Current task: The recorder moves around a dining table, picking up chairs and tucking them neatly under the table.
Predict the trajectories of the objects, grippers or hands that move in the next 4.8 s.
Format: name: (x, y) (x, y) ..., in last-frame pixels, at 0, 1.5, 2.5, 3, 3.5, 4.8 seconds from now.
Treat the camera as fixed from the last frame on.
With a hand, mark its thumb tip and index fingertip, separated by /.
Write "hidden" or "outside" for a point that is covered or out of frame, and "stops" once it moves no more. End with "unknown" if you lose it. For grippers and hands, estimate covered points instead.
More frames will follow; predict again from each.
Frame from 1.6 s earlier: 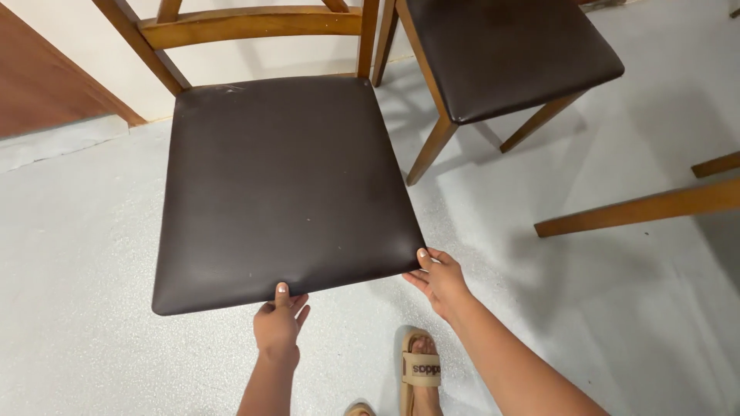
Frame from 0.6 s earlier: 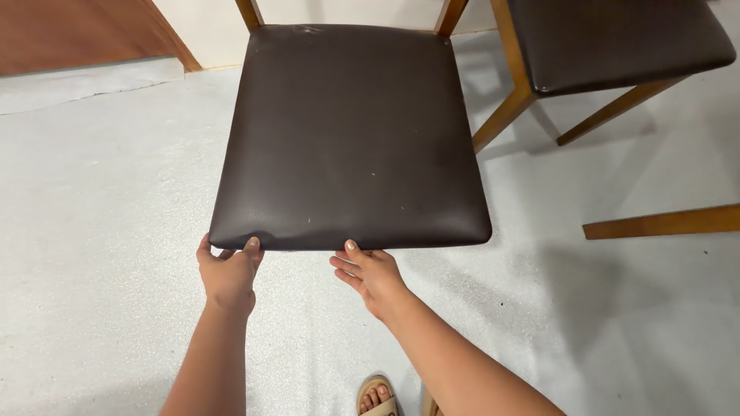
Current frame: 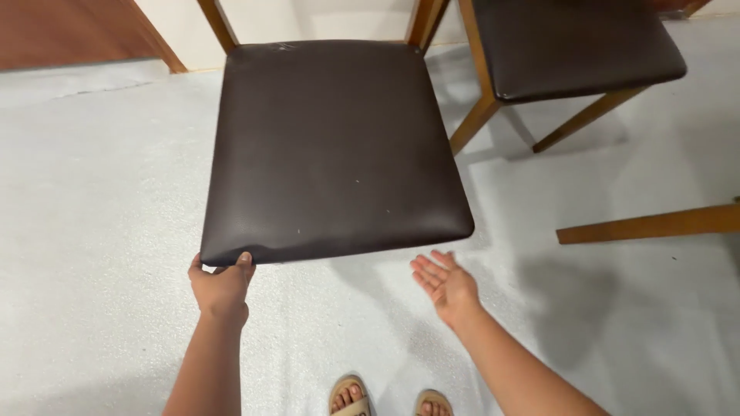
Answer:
wooden cross-back chair with dark brown seat: (332, 133) (349, 147) (368, 121) stops
left hand: (247, 260)/(207, 256) (279, 275)/(252, 277) (306, 276)/(301, 270) unknown
right hand: (444, 255)/(428, 253) (495, 218)/(494, 214) (477, 251)/(472, 254) unknown

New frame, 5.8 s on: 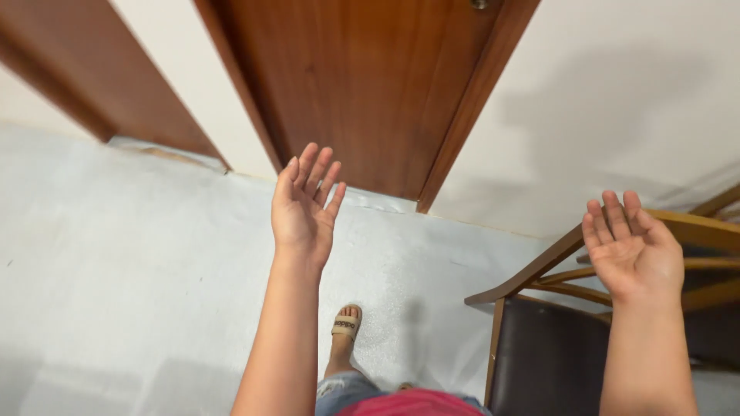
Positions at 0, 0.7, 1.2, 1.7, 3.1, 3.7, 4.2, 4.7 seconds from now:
wooden cross-back chair with dark brown seat: (561, 329) (561, 329) (561, 329) (561, 329) (540, 348) (551, 387) (558, 400) (575, 405)
left hand: (293, 161)/(314, 144) (471, 18)/(485, 26) (570, 5)/(585, 20) (636, 45)/(645, 64) (730, 213)/(736, 224) (714, 241)/(717, 250) (720, 258)/(710, 266) outside
right hand: (639, 209)/(626, 194) (697, 154)/(696, 148) (733, 177)/outside (659, 197)/(678, 221) (625, 186)/(653, 213) (600, 247)/(628, 268) (604, 265)/(621, 282) (656, 265)/(661, 279)

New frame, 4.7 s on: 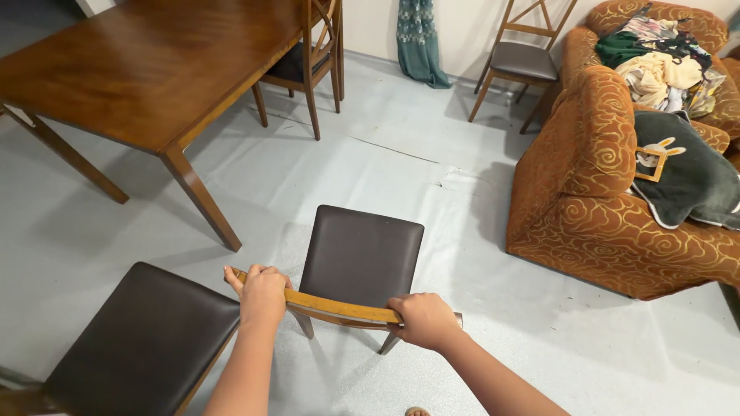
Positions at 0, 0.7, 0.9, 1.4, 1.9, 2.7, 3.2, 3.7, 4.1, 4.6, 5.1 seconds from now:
wooden cross-back chair with dark brown seat: (358, 268) (362, 269) (366, 262) (386, 244) (389, 241) (371, 229) (371, 223) (376, 205) (384, 197) (385, 197) (375, 186)
left hand: (274, 295)/(289, 296) (285, 291)/(295, 293) (295, 289)/(306, 288) (382, 285)/(377, 273) (374, 278)/(372, 266) (307, 233)/(316, 235) (309, 234)/(312, 224) (338, 216)/(340, 214) (376, 206)/(372, 201) (354, 200)/(359, 198) (316, 173)/(323, 178)
right hand: (393, 330)/(394, 317) (396, 328)/(402, 313) (414, 318)/(418, 302) (477, 265)/(478, 253) (471, 264)/(481, 250) (416, 258)/(427, 247) (416, 251)/(425, 235) (443, 213)/(449, 200) (464, 188)/(468, 178) (450, 193)/(456, 183) (419, 188)/(427, 177)

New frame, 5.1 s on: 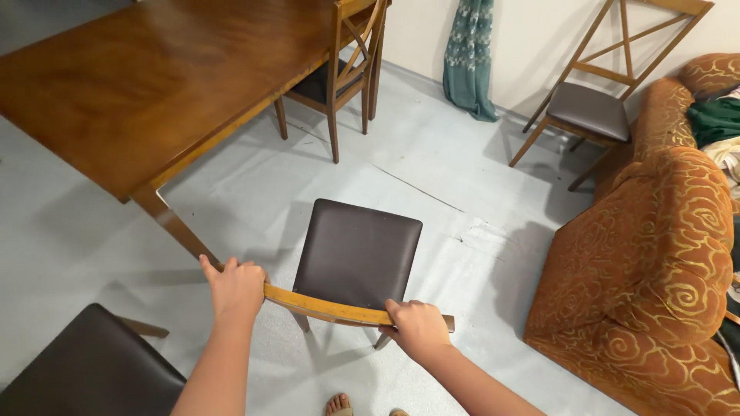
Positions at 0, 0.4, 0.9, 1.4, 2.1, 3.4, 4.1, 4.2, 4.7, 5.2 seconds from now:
wooden cross-back chair with dark brown seat: (355, 266) (347, 256) (343, 219) (355, 209) (355, 201) (349, 192) (332, 183) (329, 173) (330, 152) (347, 132)
left hand: (251, 282)/(261, 287) (251, 262)/(260, 266) (290, 245)/(296, 246) (305, 247)/(303, 241) (271, 225)/(278, 223) (277, 239)/(282, 231) (245, 211)/(254, 211) (254, 210)/(261, 208) (291, 192)/(297, 192) (337, 175)/(332, 171)
right hand: (381, 329)/(395, 318) (370, 319)/(383, 306) (411, 270)/(422, 258) (415, 251)/(426, 240) (400, 242)/(408, 232) (394, 227)/(400, 215) (373, 216)/(379, 204) (378, 207)/(382, 196) (397, 158)/(398, 149) (413, 125)/(408, 117)

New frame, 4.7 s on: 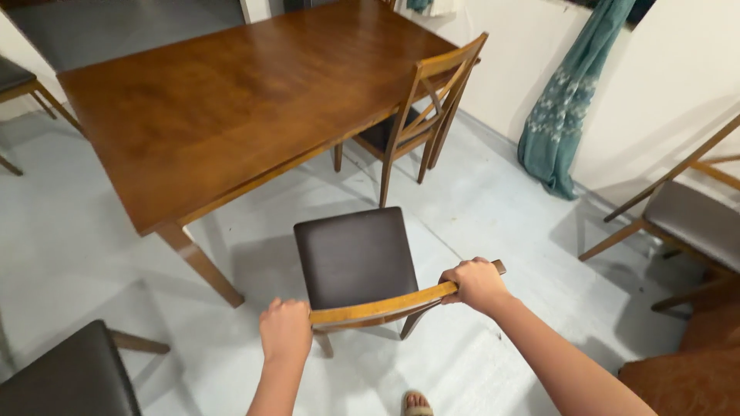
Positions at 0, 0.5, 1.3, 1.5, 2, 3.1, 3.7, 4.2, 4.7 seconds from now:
wooden cross-back chair with dark brown seat: (358, 272) (387, 243) (360, 225) (357, 223) (352, 222) (360, 181) (342, 169) (348, 158) (358, 149)
left hand: (296, 316)/(304, 315) (362, 299)/(356, 294) (275, 268)/(279, 267) (272, 275)/(275, 270) (290, 273)/(295, 269) (343, 231)/(331, 222) (296, 222)/(291, 208) (320, 202)/(316, 192) (337, 193)/(335, 186)
right hand: (443, 301)/(447, 287) (474, 249)/(470, 238) (411, 253)/(414, 239) (408, 251)/(412, 238) (416, 252)/(419, 240) (426, 185)/(425, 177) (394, 186)/(393, 179) (407, 169)/(406, 160) (416, 151)/(414, 143)

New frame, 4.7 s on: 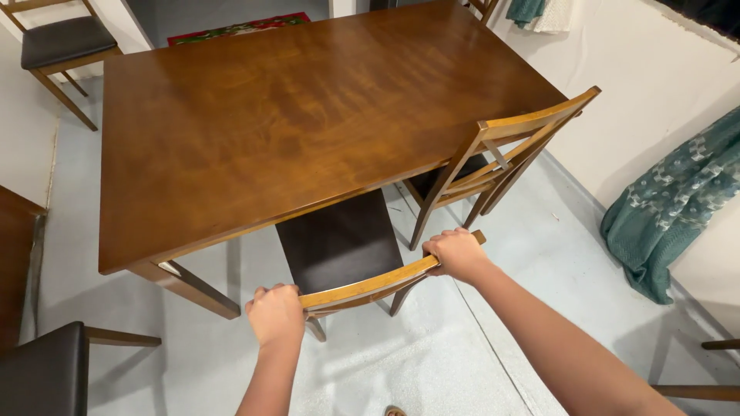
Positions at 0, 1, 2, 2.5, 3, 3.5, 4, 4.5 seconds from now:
wooden cross-back chair with dark brown seat: (347, 252) (316, 239) (350, 204) (382, 186) (400, 173) (402, 177) (404, 176) (393, 176)
left hand: (296, 313)/(296, 301) (235, 279)/(240, 264) (312, 243)/(313, 241) (353, 208)/(357, 211) (355, 193)/(354, 191) (359, 197)/(358, 191) (357, 194)/(354, 189) (347, 191)/(346, 186)
right hand: (432, 274)/(432, 260) (368, 269)/(374, 258) (428, 199)/(430, 185) (454, 174)/(456, 160) (454, 168)/(458, 154) (455, 166)/(459, 153) (452, 168)/(455, 153) (443, 168)/(445, 152)

